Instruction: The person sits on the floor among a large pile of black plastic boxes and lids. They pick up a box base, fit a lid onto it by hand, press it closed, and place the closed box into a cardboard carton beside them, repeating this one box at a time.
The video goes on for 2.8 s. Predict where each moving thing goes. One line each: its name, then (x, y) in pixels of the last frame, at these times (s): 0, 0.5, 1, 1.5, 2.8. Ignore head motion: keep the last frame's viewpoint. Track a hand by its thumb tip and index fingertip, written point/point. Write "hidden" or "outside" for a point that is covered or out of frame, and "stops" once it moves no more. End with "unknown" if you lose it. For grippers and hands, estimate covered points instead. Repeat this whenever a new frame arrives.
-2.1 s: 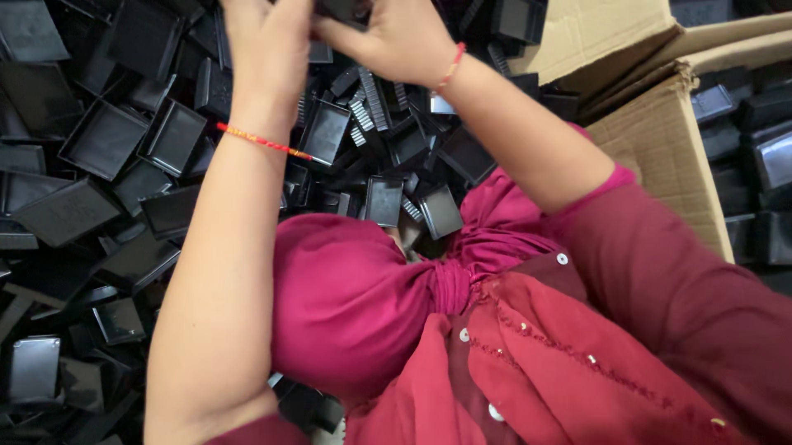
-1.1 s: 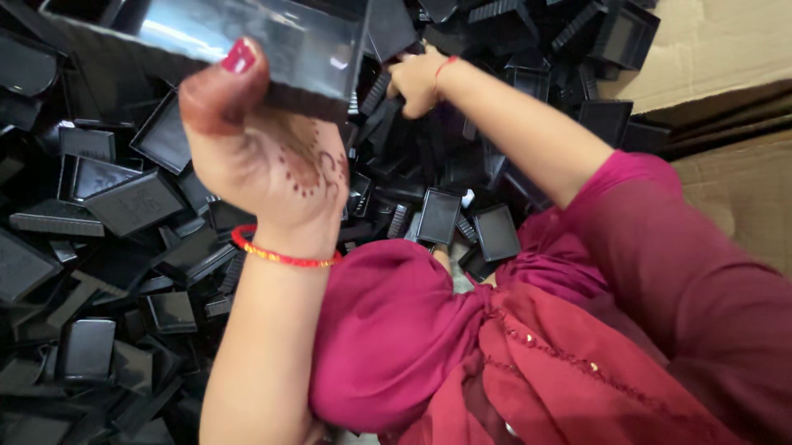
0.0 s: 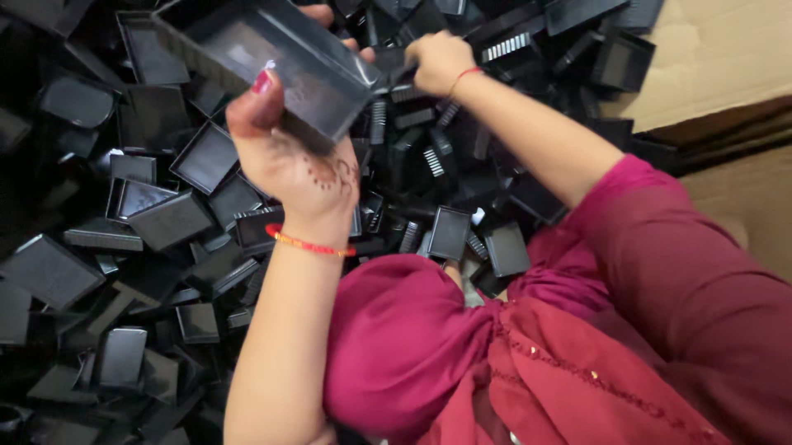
black ribbed plastic box base: (272, 62) (427, 73) (474, 69) (496, 69) hidden
black plastic box lid: (391, 67) (477, 71) (515, 97) (525, 81) hidden
left hand: (264, 84)/(298, 29) (452, 79)/(395, 7) (497, 128)/outside (509, 137)/outside outside/(506, 17)
right hand: (413, 63)/(403, 54) (512, 144)/(473, 52) (554, 153)/(499, 56) (525, 132)/(535, 47) (685, 195)/(704, 164)

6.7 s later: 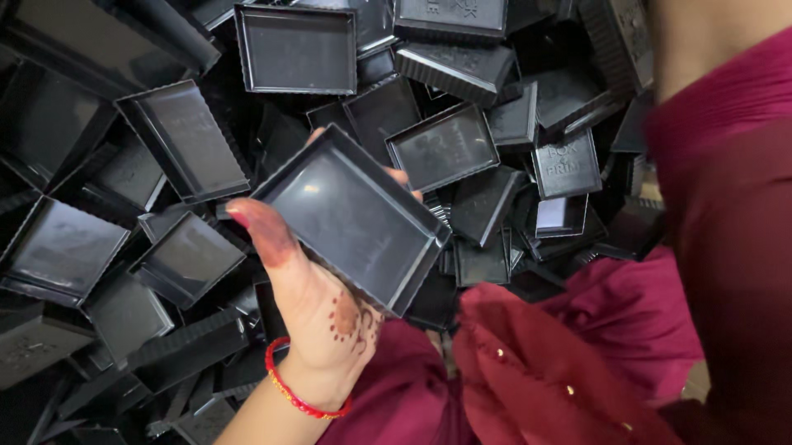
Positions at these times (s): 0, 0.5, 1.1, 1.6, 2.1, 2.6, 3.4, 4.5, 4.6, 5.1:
black ribbed plastic box base: (346, 218) (352, 178) (212, 225) (398, 384) outside outside outside hidden hidden hidden
black plastic box lid: hidden hidden (274, 23) outside outside outside outside hidden hidden hidden
left hand: (229, 213)/(334, 138) (238, 154)/(354, 117) outside/(93, 146) outside/(346, 276) outside outside outside outside outside (346, 257)/(314, 237)

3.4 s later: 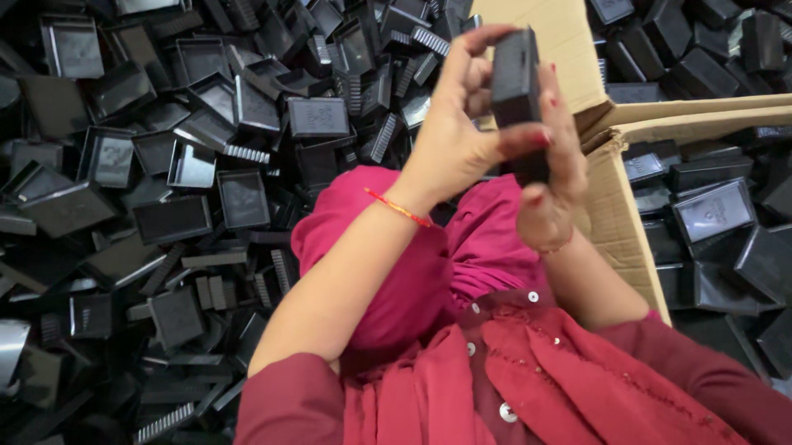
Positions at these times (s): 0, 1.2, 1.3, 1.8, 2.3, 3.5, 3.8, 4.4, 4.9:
black ribbed plastic box base: hidden hidden hidden (249, 97) (273, 72) (378, 130) (375, 131) (396, 140) (495, 160)
black plastic box lid: hidden hidden hidden (309, 117) (395, 131) (408, 132) (405, 136) (412, 144) (502, 157)
left hand: (548, 141)/(509, 39) (407, 82)/(399, 61) (325, 81)/(326, 73) (275, 132)/(255, 111) (287, 106)/(271, 94) (396, 165)/(381, 79) (393, 165)/(378, 85) (394, 126)/(366, 62) (398, 82)/(391, 89)
right hand: (528, 181)/(556, 112) (715, 230)/(728, 222) (615, 190)/(635, 170) (313, 120)/(309, 78) (405, 139)/(406, 127) (423, 173)/(414, 116) (422, 180)/(417, 122) (405, 173)/(417, 120) (501, 188)/(527, 154)

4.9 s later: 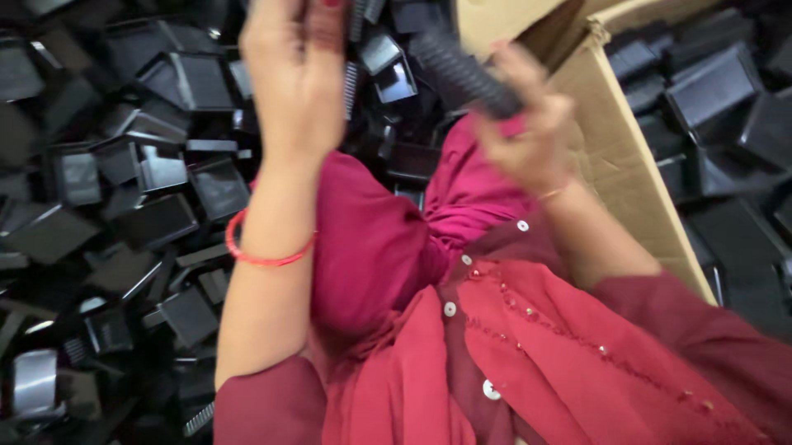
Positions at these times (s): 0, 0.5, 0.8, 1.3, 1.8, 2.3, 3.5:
black ribbed plastic box base: (468, 77) (783, 118) hidden hidden hidden hidden hidden
black plastic box lid: (475, 72) (789, 112) hidden hidden hidden hidden hidden
black embossed plastic box half: (257, 65) (257, 65) (257, 65) (257, 65) (197, 41) hidden hidden
left hand: outside/(329, 13) (223, 6)/(240, 12) (72, 102)/(103, 101) (200, 205)/(147, 205) (230, 127)/(179, 118) (197, 74)/(183, 59) (269, 21)/(260, 18)
right hand: (481, 109)/(501, 61) (756, 132)/(783, 100) (459, 92)/(467, 70) (310, 169)/(275, 139) (310, 63)/(315, 62) (370, 20)/(362, 2) outside

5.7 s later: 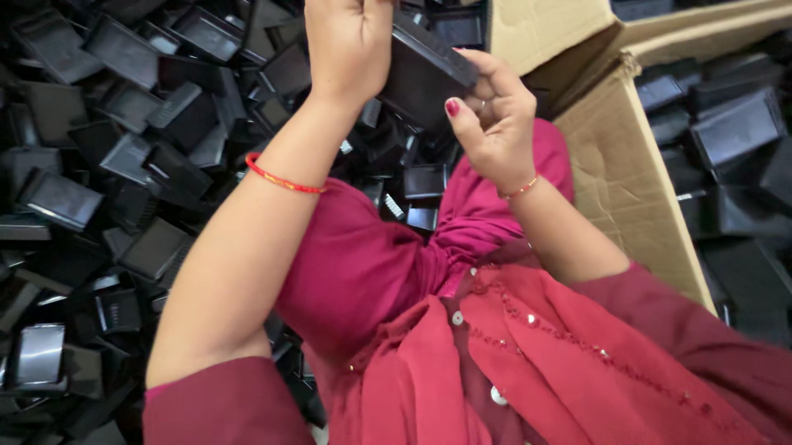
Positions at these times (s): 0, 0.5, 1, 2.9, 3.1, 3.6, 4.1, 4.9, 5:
black ribbed plastic box base: (418, 77) (791, 137) hidden hidden hidden hidden hidden hidden hidden
black plastic box lid: (433, 62) outside hidden hidden hidden hidden hidden hidden hidden
black ribbed plastic box base: hidden hidden hidden hidden hidden (272, 11) outside (394, 65) (408, 71)
black plastic box lid: hidden hidden hidden (429, 124) (427, 125) (391, 66) outside (414, 67) (422, 73)
right hand: (448, 101)/(463, 42) (768, 135)/outside (424, 133)/(420, 106) (425, 147)/(430, 94) (427, 150)/(423, 96) (408, 47)/(380, 43) (428, 5)/outside (415, 124)/(405, 27) (412, 122)/(411, 27)

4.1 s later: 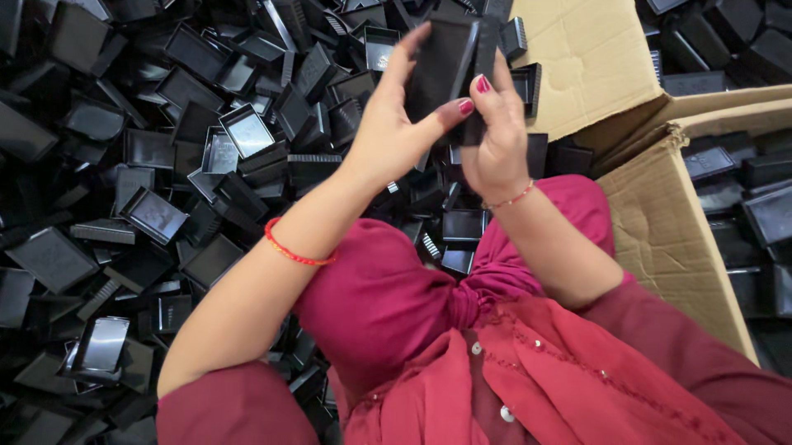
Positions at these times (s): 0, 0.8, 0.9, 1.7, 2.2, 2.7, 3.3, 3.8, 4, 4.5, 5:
black ribbed plastic box base: (439, 72) (447, 130) (459, 136) hidden hidden hidden hidden hidden hidden hidden hidden
black plastic box lid: (483, 74) (464, 132) (471, 139) hidden hidden hidden hidden hidden hidden hidden hidden
black ribbed plastic box base: hidden hidden hidden hidden hidden (462, 115) (457, 161) (460, 166) (479, 178) (460, 139) (454, 143)
black plastic box lid: hidden hidden hidden hidden hidden hidden hidden (307, 99) (297, 98) (323, 93) (422, 79)
left hand: (463, 109)/(423, 20) (460, 159)/(428, 64) (460, 153)/(423, 98) (327, 42)/(355, 25) (153, 102)/(193, 64) (204, 158)/(215, 155) (345, 89)/(352, 78) (316, 131)/(319, 119) (312, 117)/(311, 114) (280, 70)/(289, 66) (421, 117)/(417, 34)
right hand: (482, 83)/(471, 34) (461, 181)/(460, 100) (457, 179)/(465, 100) unknown

